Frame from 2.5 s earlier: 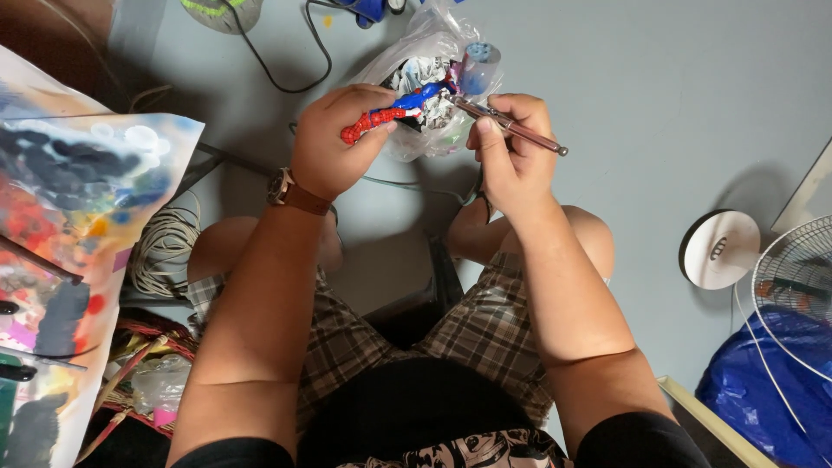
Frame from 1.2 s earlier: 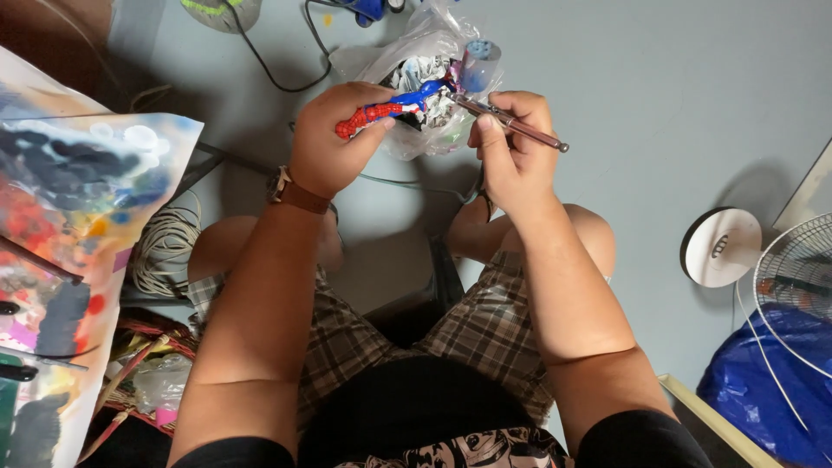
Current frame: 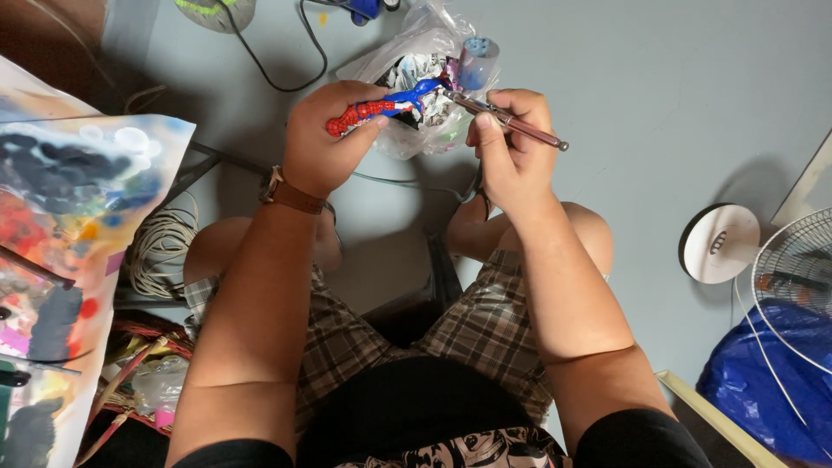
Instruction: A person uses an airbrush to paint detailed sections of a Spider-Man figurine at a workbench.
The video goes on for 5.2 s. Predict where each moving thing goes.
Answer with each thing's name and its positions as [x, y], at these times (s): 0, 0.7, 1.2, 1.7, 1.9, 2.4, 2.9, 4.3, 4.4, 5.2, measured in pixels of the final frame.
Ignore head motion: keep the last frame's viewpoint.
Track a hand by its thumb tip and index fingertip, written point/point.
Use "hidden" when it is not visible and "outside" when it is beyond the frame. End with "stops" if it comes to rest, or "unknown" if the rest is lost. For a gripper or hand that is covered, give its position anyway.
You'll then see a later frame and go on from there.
small red and blue Spider-Man figurine: [386, 104] [386, 105] [387, 105] [385, 105] [385, 105] [388, 107] [388, 108] [406, 108] stops
left hand: [379, 118]/[385, 94] [381, 119]/[387, 97] [382, 120]/[387, 96] [378, 117]/[383, 95] [378, 117]/[383, 95] [381, 121]/[391, 97] [383, 121]/[390, 97] [382, 127]/[404, 113] stops

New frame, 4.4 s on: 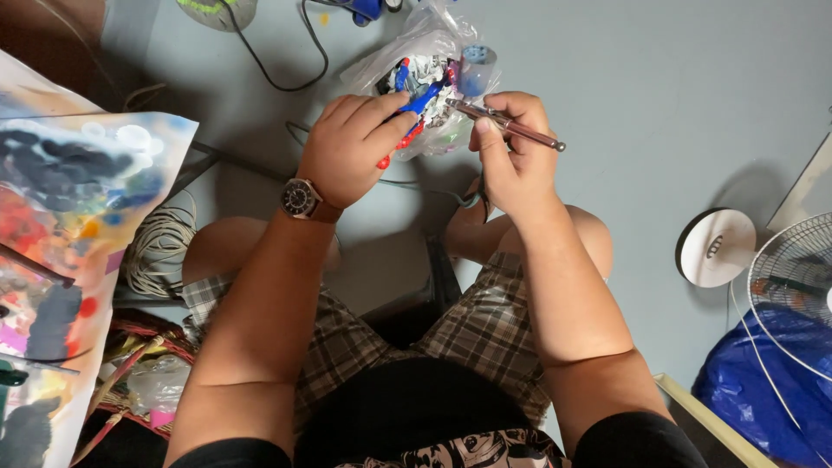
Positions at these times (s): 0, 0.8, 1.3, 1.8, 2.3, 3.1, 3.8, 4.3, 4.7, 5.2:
small red and blue Spider-Man figurine: [411, 110] [411, 108] [412, 107] [412, 108] [407, 104] [388, 96] [380, 124] [387, 142] stops
airbrush with paint cup and hose: [503, 122] [499, 122] [503, 118] [507, 116] [513, 115] [543, 112] [544, 99] [543, 103] stops
left hand: [390, 124]/[410, 117] [388, 123]/[411, 116] [386, 123]/[411, 116] [386, 124]/[411, 116] [386, 122]/[403, 103] [384, 102]/[370, 77] [384, 135]/[380, 99] [388, 164]/[393, 120] [388, 164]/[394, 123] [386, 164]/[393, 127]
right hand: [486, 121]/[492, 106] [481, 121]/[488, 110] [486, 117]/[493, 105] [489, 115]/[496, 103] [493, 112]/[505, 111] [530, 106]/[544, 102] [536, 97]/[550, 92] [534, 99]/[548, 93] stops

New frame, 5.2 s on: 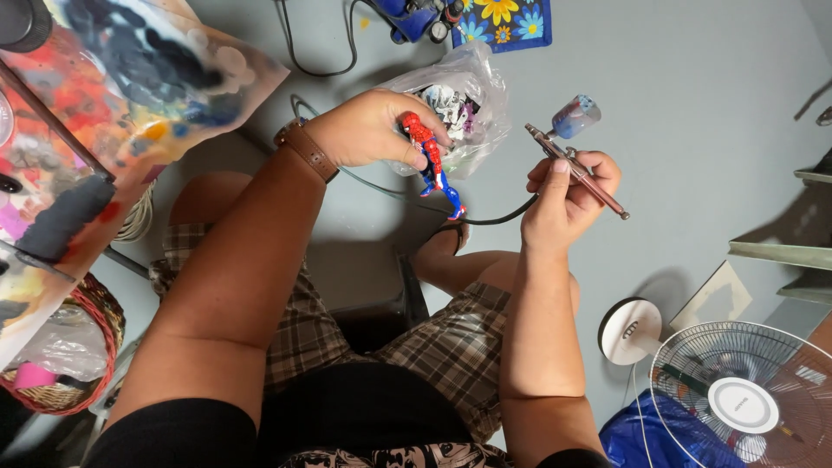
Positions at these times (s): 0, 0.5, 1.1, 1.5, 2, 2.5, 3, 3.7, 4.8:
small red and blue Spider-Man figurine: [430, 159] [432, 132] [418, 98] [416, 98] [416, 98] [413, 101] [427, 105] [425, 100] [388, 54]
airbrush with paint cup and hose: [572, 168] [572, 168] [544, 165] [523, 163] [533, 162] [541, 164] [556, 161] [546, 162] [515, 145]
left hand: [426, 172]/[444, 142] [428, 140]/[442, 115] [418, 84]/[410, 90] [419, 84]/[407, 88] [418, 83]/[402, 89] [413, 79]/[401, 91] [422, 101]/[426, 86] [424, 102]/[422, 88] [383, 51]/[370, 36]
right hand: [565, 161]/[582, 158] [564, 162]/[581, 155] [533, 162]/[545, 146] [513, 162]/[521, 146] [523, 160]/[531, 146] [531, 161]/[542, 145] [546, 157]/[559, 157] [539, 158]/[552, 159] [506, 142]/[517, 128]

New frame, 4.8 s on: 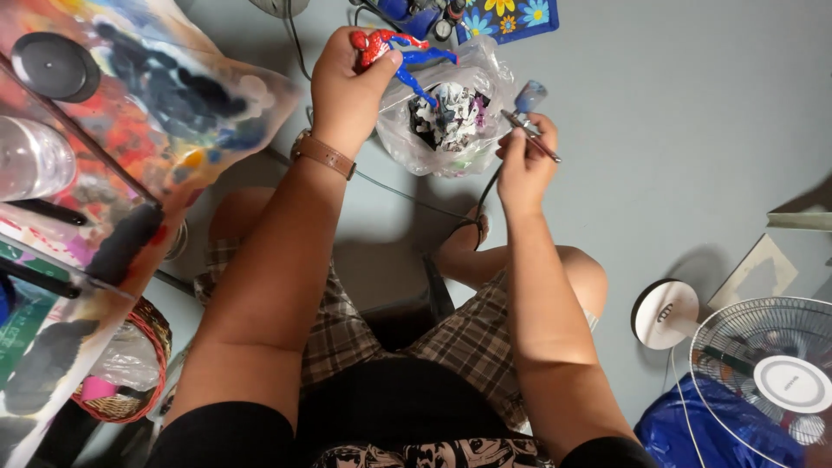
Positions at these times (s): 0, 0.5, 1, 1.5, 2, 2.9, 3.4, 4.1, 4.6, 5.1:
small red and blue Spider-Man figurine: [397, 58] [379, 50] [401, 54] stops
airbrush with paint cup and hose: [529, 134] [465, 129] [459, 132] [450, 129] [449, 132] [443, 142] [435, 149] [436, 148] [470, 143] [470, 144]
left hand: [392, 56]/[379, 42] [376, 52]/[361, 36] [396, 56]/[384, 43] [397, 59]/[384, 45] [399, 59]/[389, 43] [403, 61]/[393, 48] stops
right hand: [520, 131]/[529, 117] [461, 128]/[466, 120] [450, 125]/[455, 121] [444, 125]/[450, 121] [442, 126]/[448, 122] [437, 140]/[444, 132] [429, 141]/[436, 137] [430, 140]/[437, 136] [464, 142]/[472, 138] [464, 142]/[473, 138]

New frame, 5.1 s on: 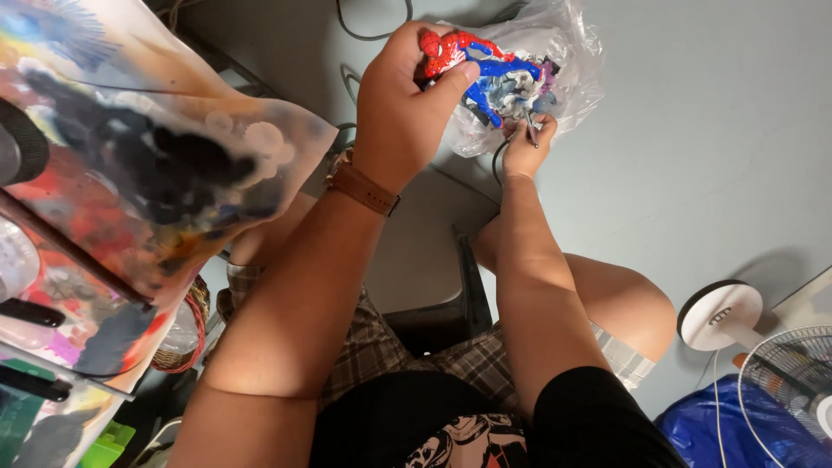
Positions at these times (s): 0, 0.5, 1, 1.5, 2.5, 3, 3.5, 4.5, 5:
small red and blue Spider-Man figurine: [469, 65] [481, 77] [482, 77] [484, 77] [482, 76] [486, 63] [485, 62] [489, 77] [490, 80]
airbrush with paint cup and hose: [532, 129] [530, 128] [515, 136] [502, 141] [524, 112] hidden hidden [554, 99] [543, 99]
left hand: [468, 69]/[456, 48] [473, 80]/[478, 41] [473, 83]/[480, 44] [474, 84]/[481, 44] [474, 84]/[478, 44] [478, 74]/[481, 33] [485, 75]/[483, 38] [474, 90]/[480, 50] [478, 94]/[485, 54]
right hand: [525, 125]/[535, 122] [525, 124]/[534, 124] [512, 128]/[523, 124] [500, 130]/[510, 126] [517, 111]/[526, 106] [521, 101]/[517, 102] [523, 92]/[525, 95] [535, 95]/[547, 89] [530, 98]/[542, 83]

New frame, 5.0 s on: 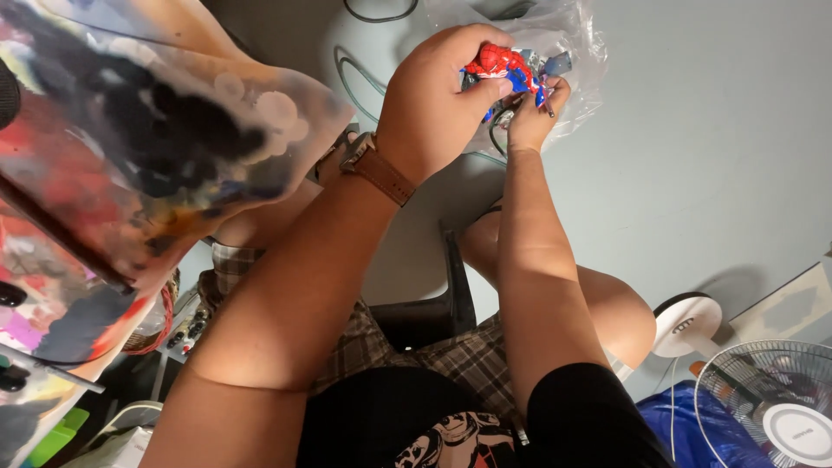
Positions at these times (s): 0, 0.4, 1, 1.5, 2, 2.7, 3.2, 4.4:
small red and blue Spider-Man figurine: [511, 73] [511, 70] [511, 70] [511, 69] [505, 78] [499, 101] outside outside
airbrush with paint cup and hose: [546, 100] [545, 101] [541, 104] [539, 107] [540, 98] [553, 93] [548, 100] [566, 165]
left hand: [496, 86]/[508, 45] [497, 82]/[508, 42] [498, 84]/[508, 43] [497, 83]/[507, 41] [494, 82]/[504, 50] [494, 109]/[498, 66] outside outside
right hand: [532, 98]/[546, 84] [530, 96]/[542, 87] [530, 96]/[540, 89] [532, 93]/[541, 94] [527, 96]/[539, 84] [544, 93]/[553, 82] [542, 91]/[540, 93] [562, 157]/[574, 165]

